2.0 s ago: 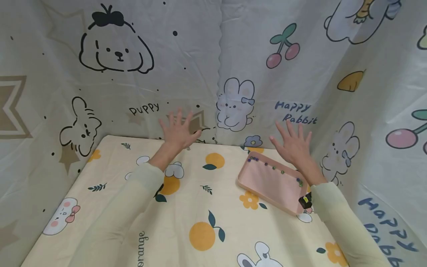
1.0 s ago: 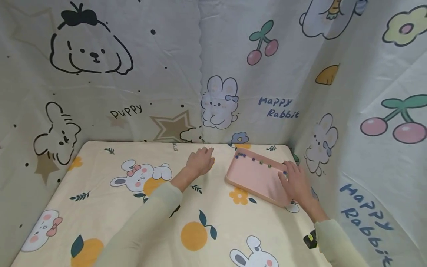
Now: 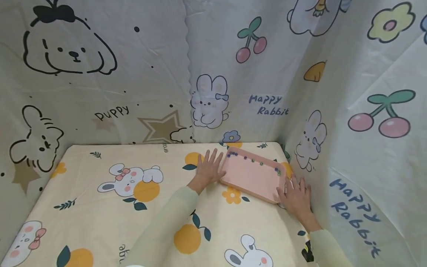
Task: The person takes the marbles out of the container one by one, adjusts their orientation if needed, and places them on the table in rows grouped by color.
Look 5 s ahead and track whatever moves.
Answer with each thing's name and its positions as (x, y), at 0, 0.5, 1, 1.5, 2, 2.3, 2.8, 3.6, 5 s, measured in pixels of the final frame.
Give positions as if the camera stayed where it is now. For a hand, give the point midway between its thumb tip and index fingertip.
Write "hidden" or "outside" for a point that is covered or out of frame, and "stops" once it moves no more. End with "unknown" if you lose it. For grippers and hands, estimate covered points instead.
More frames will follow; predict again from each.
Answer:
pink plastic tray: (252, 175) (252, 175) (252, 175) (252, 175) (252, 175) (252, 175) (252, 175) (245, 172) (217, 167)
right hand: (280, 182) (280, 182) (281, 183) (281, 183) (280, 183) (281, 183) (282, 183) (274, 178) (247, 167)

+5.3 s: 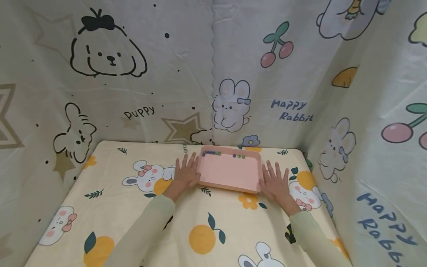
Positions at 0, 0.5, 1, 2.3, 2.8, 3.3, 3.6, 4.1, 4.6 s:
pink plastic tray: (230, 169) (221, 170) (217, 172) stops
right hand: (260, 171) (251, 171) (247, 172) stops

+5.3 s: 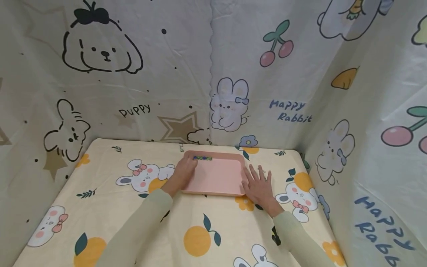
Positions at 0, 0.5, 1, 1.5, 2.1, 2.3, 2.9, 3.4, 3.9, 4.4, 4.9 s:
left hand: (193, 163) (190, 173) (188, 196) (183, 205) (185, 205) (185, 205) (185, 200) (193, 169) (195, 158) (195, 155) (193, 156)

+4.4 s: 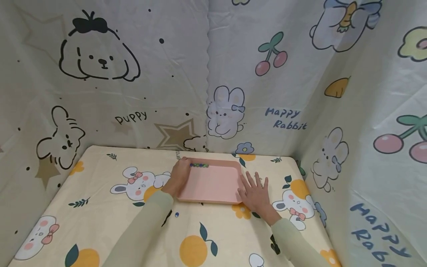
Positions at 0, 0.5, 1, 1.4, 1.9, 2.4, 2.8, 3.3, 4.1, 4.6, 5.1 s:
blue glass marble: hidden hidden hidden hidden hidden hidden (191, 175) (192, 200) (191, 214) stops
left hand: (191, 162) (189, 162) (190, 164) (191, 164) (190, 162) (190, 165) (195, 176) (196, 200) (193, 214) stops

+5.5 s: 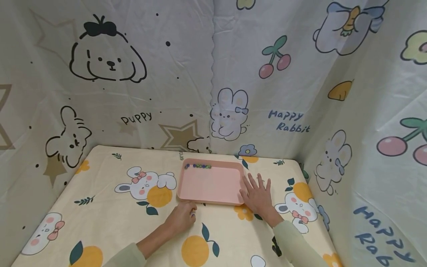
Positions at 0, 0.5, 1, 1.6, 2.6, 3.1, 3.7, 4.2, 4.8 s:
blue glass marble: hidden hidden hidden hidden hidden hidden (198, 178) (200, 193) (206, 212)
left hand: (196, 211) (196, 187) (198, 170) (196, 164) (196, 163) (196, 166) (200, 179) (203, 194) (209, 212)

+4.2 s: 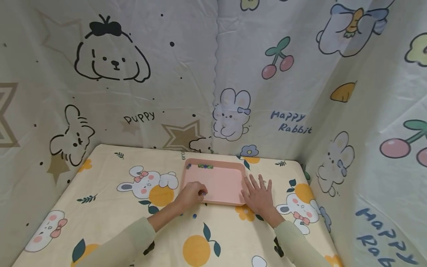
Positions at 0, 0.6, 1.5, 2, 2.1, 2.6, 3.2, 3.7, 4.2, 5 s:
blue glass marble: (202, 193) (208, 212) (210, 216) stops
left hand: (205, 193) (211, 212) (211, 216) (211, 216) (211, 216) (215, 204) (209, 169) (207, 166) stops

